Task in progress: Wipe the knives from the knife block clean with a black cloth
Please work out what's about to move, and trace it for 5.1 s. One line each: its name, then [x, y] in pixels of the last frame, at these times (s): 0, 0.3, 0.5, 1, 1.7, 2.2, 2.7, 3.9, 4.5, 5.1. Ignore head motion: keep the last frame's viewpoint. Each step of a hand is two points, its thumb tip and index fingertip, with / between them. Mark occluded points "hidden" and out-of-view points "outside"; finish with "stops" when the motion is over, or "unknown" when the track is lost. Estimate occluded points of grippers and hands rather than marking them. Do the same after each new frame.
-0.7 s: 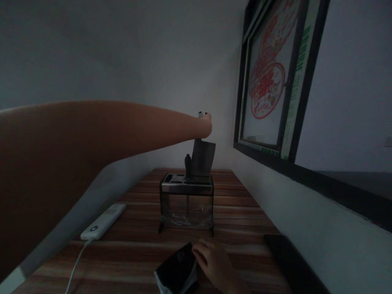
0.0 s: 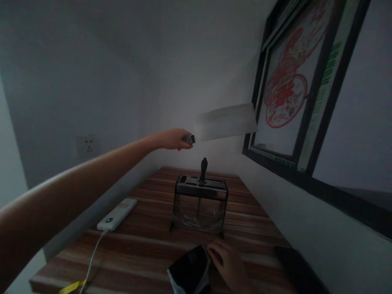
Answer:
steel cleaver: [217, 124] [197, 200] [186, 231] [180, 222] [184, 227] [185, 227] [184, 232] [194, 218] [195, 240] [198, 223]
black cloth with pale underside: [190, 271] [190, 271] [190, 271] [190, 271] [193, 268] [203, 262] [213, 261] [180, 257] [241, 240] [186, 256]
left hand: [190, 147]/[188, 149] [182, 257]/[178, 261] [180, 291]/outside [162, 269]/[162, 262] [170, 276]/[170, 268] [174, 284]/[178, 263] [179, 290]/[179, 282] outside outside [180, 293]/[184, 283]
right hand: [211, 251]/[206, 253] [213, 246]/[209, 245] [217, 247]/[214, 246] [200, 262]/[209, 257] [199, 265]/[206, 257] [209, 261]/[213, 252] [221, 261]/[233, 247] [188, 279]/[178, 259] [240, 243]/[240, 228] [193, 281]/[178, 256]

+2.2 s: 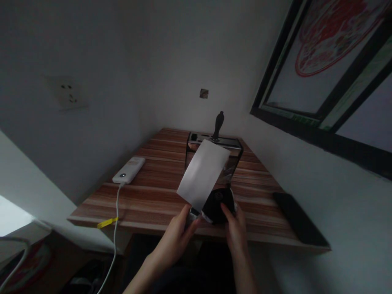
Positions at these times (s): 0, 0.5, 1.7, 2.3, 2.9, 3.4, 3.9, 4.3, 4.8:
steel cleaver: [202, 180] [200, 183] [209, 172] [210, 189] [212, 176] [213, 177] [210, 178] stops
black cloth with pale underside: [218, 204] [228, 204] [204, 202] [270, 190] [206, 201] [200, 206] [204, 207] [195, 209] [193, 208]
left hand: [197, 220]/[198, 206] [202, 222]/[199, 218] [207, 232]/[205, 224] [205, 228]/[201, 225] [201, 224]/[202, 217] [193, 233]/[198, 222] [198, 231]/[199, 222] [192, 231]/[196, 228] [191, 234]/[195, 228]
right hand: [223, 204]/[224, 197] [235, 203]/[243, 194] [210, 216]/[201, 204] [262, 192]/[263, 180] [211, 216]/[197, 201] [204, 230]/[198, 205] [213, 214]/[202, 202] [202, 223]/[189, 219] [199, 219]/[185, 208]

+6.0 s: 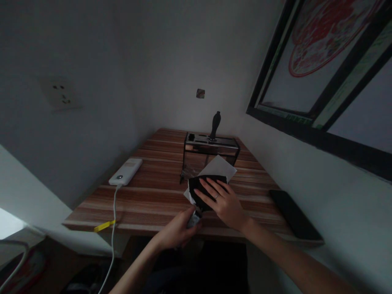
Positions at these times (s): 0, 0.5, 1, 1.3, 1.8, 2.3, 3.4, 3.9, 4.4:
steel cleaver: [213, 171] [211, 175] [210, 178] [209, 180] [208, 180] [195, 192] [209, 169] [203, 171] [205, 178]
black cloth with pale underside: [205, 190] [206, 199] [199, 204] [197, 207] [195, 206] [211, 181] [200, 192] [194, 199] [192, 206]
right hand: [208, 199]/[195, 191] [210, 211]/[196, 202] [200, 217]/[190, 205] [195, 226]/[184, 209] [190, 228]/[180, 207] [204, 196]/[197, 178] [189, 210]/[184, 188] [185, 224]/[178, 199] [185, 229]/[177, 206]

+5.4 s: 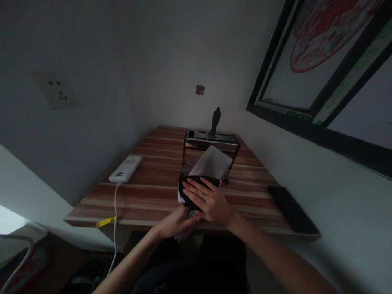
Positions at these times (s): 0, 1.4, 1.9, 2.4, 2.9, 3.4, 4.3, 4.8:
steel cleaver: [207, 168] [208, 167] [204, 176] [204, 176] [209, 166] [201, 184] [209, 169] [206, 175]
black cloth with pale underside: [197, 190] [197, 185] [188, 201] [189, 201] [199, 187] [217, 159] [197, 188] [192, 200]
left hand: [199, 218]/[195, 224] [200, 219]/[198, 221] [188, 224]/[193, 226] [187, 225]/[194, 226] [200, 219]/[199, 216] [202, 219]/[195, 220] [194, 224]/[196, 226] [187, 227]/[198, 219]
right hand: [191, 211]/[182, 191] [192, 200]/[183, 182] [185, 218]/[174, 198] [184, 219]/[175, 201] [195, 202]/[184, 185] [210, 171]/[206, 154] [190, 204]/[183, 185] [187, 218]/[175, 198]

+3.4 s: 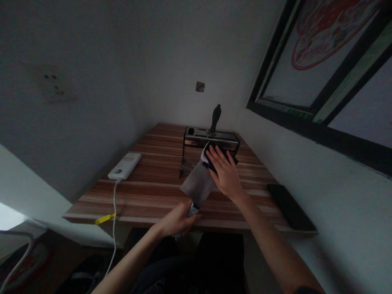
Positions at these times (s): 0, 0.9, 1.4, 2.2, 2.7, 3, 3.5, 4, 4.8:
steel cleaver: [200, 181] [209, 166] [206, 173] [211, 162] [200, 182] [202, 181] [201, 180] [211, 160] [205, 173]
black cloth with pale underside: [217, 157] [197, 185] [192, 198] [202, 179] [216, 159] [221, 152] [220, 153] [205, 177] [192, 198]
left hand: [201, 216]/[194, 217] [194, 221]/[195, 223] [187, 224]/[197, 216] [201, 215]/[199, 215] [201, 216]/[194, 217] [201, 216]/[194, 217] [201, 217]/[195, 218] [199, 216]/[198, 217] [188, 224]/[192, 224]
right hand: [210, 168]/[206, 152] [190, 201]/[182, 182] [186, 215]/[175, 195] [197, 195]/[188, 176] [210, 170]/[205, 153] [215, 163]/[212, 147] [216, 165]/[212, 148] [198, 192]/[190, 174] [187, 216]/[176, 196]

